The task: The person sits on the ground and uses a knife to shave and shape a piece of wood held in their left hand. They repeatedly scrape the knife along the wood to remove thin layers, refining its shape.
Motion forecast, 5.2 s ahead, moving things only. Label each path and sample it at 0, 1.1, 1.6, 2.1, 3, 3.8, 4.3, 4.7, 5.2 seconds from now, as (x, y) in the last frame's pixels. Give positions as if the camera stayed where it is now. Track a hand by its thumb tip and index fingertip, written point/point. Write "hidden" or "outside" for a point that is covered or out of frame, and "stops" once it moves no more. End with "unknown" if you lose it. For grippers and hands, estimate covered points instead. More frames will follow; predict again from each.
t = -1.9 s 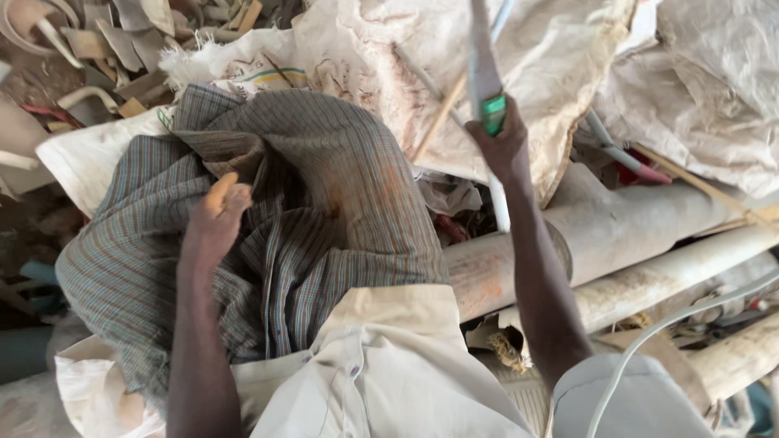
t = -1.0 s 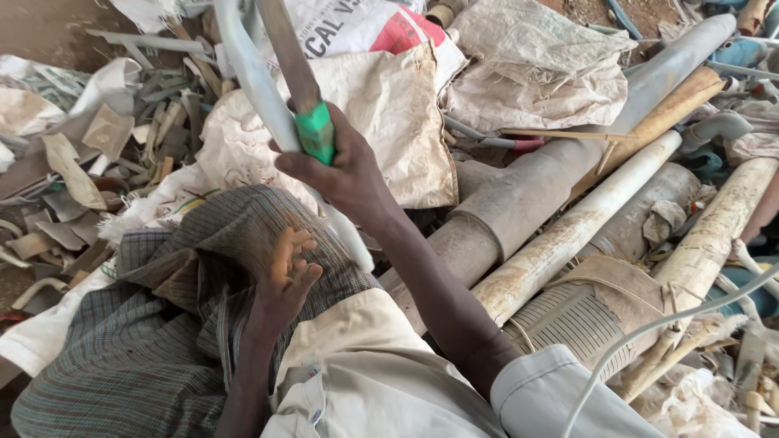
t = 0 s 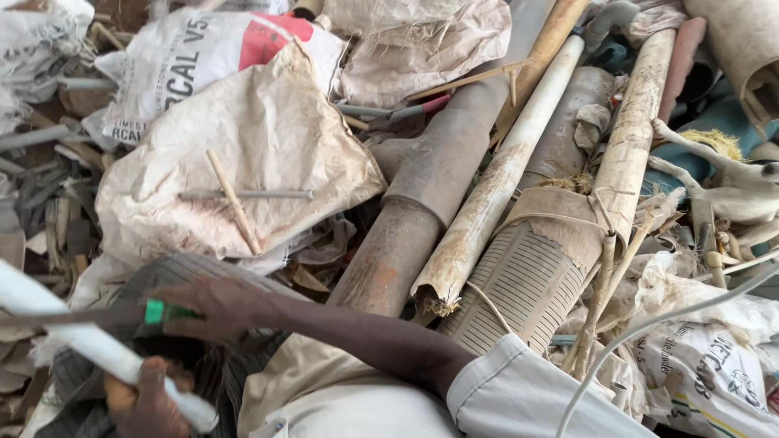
green-handled knife: (116, 316) (62, 349) (76, 263) (80, 305) (30, 171) (135, 265) (53, 205) (62, 201) (75, 203)
split pale grey plastic pipe: (61, 322) outside outside outside (9, 272) (11, 259) (14, 269) (3, 282) (14, 291)
left hand: (157, 362)/(143, 352) (85, 388)/(58, 364) (92, 377)/(43, 361) (103, 357)/(56, 350) (117, 344)/(74, 343) (129, 327)/(90, 324) (128, 333)/(93, 325) (119, 340)/(86, 336) (117, 333)/(70, 335)
right hand: (161, 333)/(138, 296) (71, 329)/(16, 315) (88, 278)/(76, 252) (145, 311)/(115, 290) (118, 201)/(88, 175) (141, 264)/(111, 248) (138, 244)/(113, 221) (143, 227)/(126, 204) (146, 219)/(118, 195)

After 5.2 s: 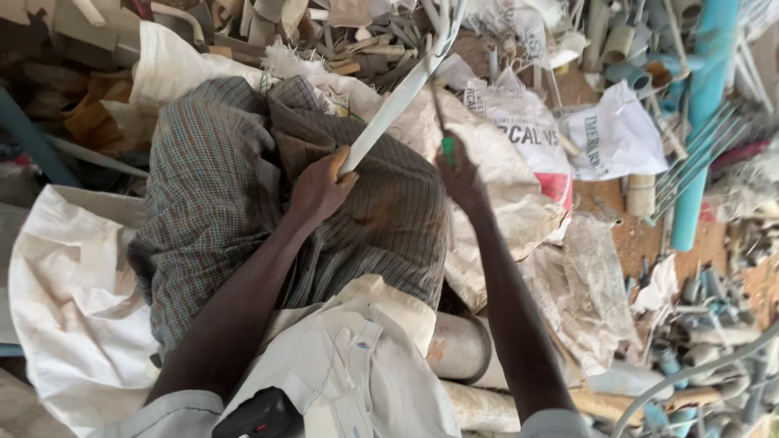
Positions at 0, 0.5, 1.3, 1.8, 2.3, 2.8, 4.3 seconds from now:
green-handled knife: (442, 124) (427, 150) (431, 147) (413, 149) (466, 105) (443, 139) (412, 127)
split pale grey plastic pipe: (393, 106) (409, 107) (405, 96) (392, 90) (407, 101) (405, 97) (390, 102)
left hand: (362, 170)/(351, 137) (365, 173)/(360, 143) (367, 167)/(354, 134) (367, 163)/(352, 133) (371, 172)/(361, 138) (364, 170)/(354, 137) (360, 163)/(366, 150)
right hand: (439, 168)/(450, 147) (440, 165)/(449, 146) (449, 169)/(431, 167) (417, 191)/(435, 166) (452, 142)/(456, 130) (437, 156)/(445, 139) (412, 142)/(417, 125)

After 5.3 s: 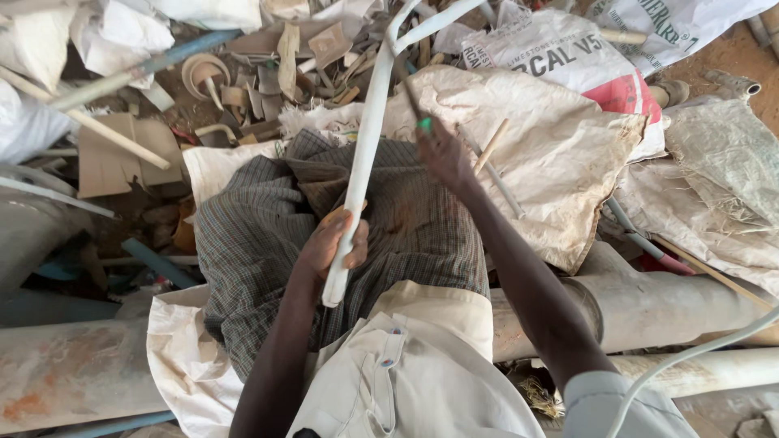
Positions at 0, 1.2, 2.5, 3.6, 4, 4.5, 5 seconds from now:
green-handled knife: (413, 100) (396, 108) (339, 186) (378, 186) (361, 180) (381, 189) (409, 138)
split pale grey plastic pipe: (369, 134) (345, 145) (332, 128) (360, 125) (343, 115) (353, 118) (359, 114)
left hand: (344, 212)/(365, 204) (315, 222)/(336, 215) (321, 210)/(329, 202) (308, 221)/(294, 195) (310, 209)/(291, 188) stops
right hand: (411, 135)/(410, 122) (403, 149)/(400, 136) (376, 192)/(372, 177) (398, 177)/(397, 166) (400, 180)/(398, 162) (390, 194)/(385, 193) (399, 186)/(404, 163)

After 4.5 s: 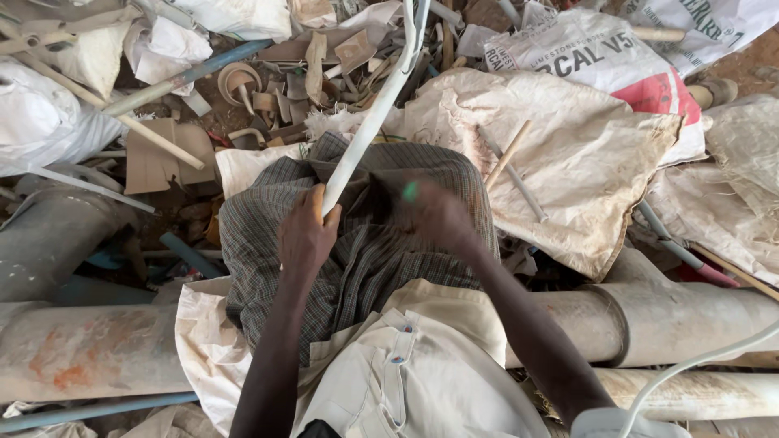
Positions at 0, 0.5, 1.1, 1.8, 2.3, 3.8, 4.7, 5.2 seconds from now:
green-handled knife: (404, 187) (429, 136) (374, 191) (416, 182) (376, 208) (476, 189) (487, 193) (479, 211)
split pale grey plastic pipe: (374, 119) (380, 115) (403, 77) (400, 109) (389, 115) (420, 202) (421, 187) (409, 191)
left hand: (335, 210)/(320, 189) (337, 210)/(323, 190) (337, 200)/(322, 181) (338, 202)/(328, 188) (329, 199)/(319, 182) (342, 183)/(351, 176) (373, 233)/(366, 210) (413, 197)/(407, 180)
right hand: (412, 192)/(408, 191) (421, 184)/(426, 161) (407, 201)/(403, 183) (420, 202)/(406, 202) (404, 216)/(401, 204) (482, 220)/(490, 207) (479, 222)/(494, 212) (471, 220)/(484, 206)

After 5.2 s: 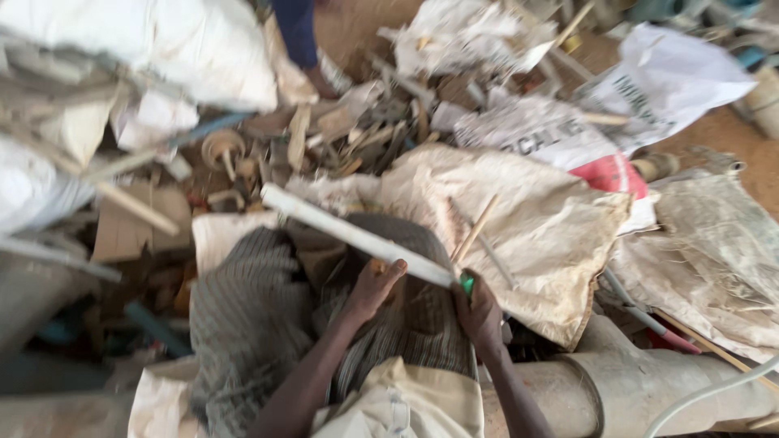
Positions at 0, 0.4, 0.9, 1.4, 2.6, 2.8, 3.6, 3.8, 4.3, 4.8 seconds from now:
green-handled knife: (463, 275) (449, 244) (478, 226) (493, 243) (457, 250) (454, 247) (458, 258) stops
split pale grey plastic pipe: (396, 255) (396, 238) (323, 165) (186, 171) (232, 294) (239, 303) (240, 304) (240, 298) (251, 301) (261, 295)
left hand: (399, 262)/(392, 244) (398, 235)/(397, 227) (371, 191)/(376, 181) (244, 182)/(242, 174) (237, 301)/(221, 307) (243, 312)/(233, 319) (243, 309)/(230, 314) (245, 309)/(230, 313) (263, 306)/(243, 308) (270, 300)/(252, 296)
right hand: (456, 284)/(467, 270) (448, 272)/(459, 257) (460, 255)/(455, 244) (474, 264)/(464, 252) (450, 269)/(445, 271) (446, 272)/(441, 272) (449, 275)/(443, 274) stops

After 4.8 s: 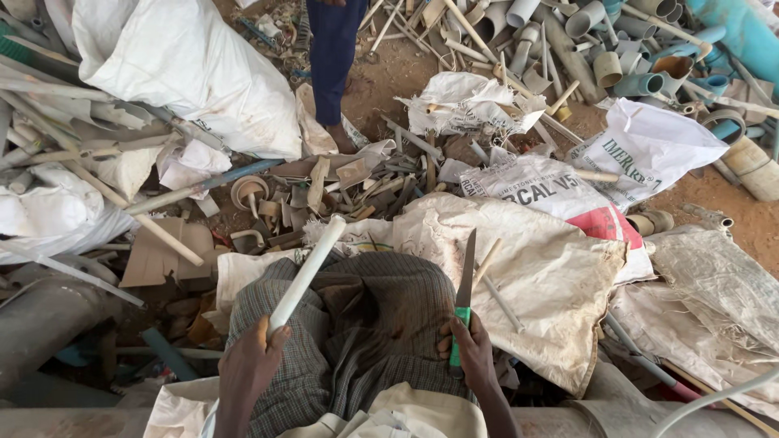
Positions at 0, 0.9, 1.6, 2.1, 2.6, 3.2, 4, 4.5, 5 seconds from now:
green-handled knife: (464, 298) (457, 294) (347, 309) (391, 283) (380, 268) (412, 245) (379, 292) (413, 237) (411, 244)
split pale grey plastic pipe: (276, 322) (290, 313) (306, 300) (297, 295) (313, 297) (311, 295) (310, 294) (312, 293) (325, 297)
left hand: (285, 328)/(268, 324) (298, 317)/(278, 308) (324, 301)/(303, 289) (317, 298)/(299, 283) (332, 300)/(310, 293) (328, 300)/(313, 281) (324, 299)/(309, 278) (326, 295)/(310, 273) (334, 299)/(333, 304)
right hand: (456, 317)/(451, 317) (454, 315)/(450, 310) (375, 328)/(376, 304) (391, 294)/(390, 278) (394, 306)/(390, 282) (419, 280)/(424, 261) (395, 296)/(388, 284) (418, 268)/(418, 262) (429, 266)/(404, 266)

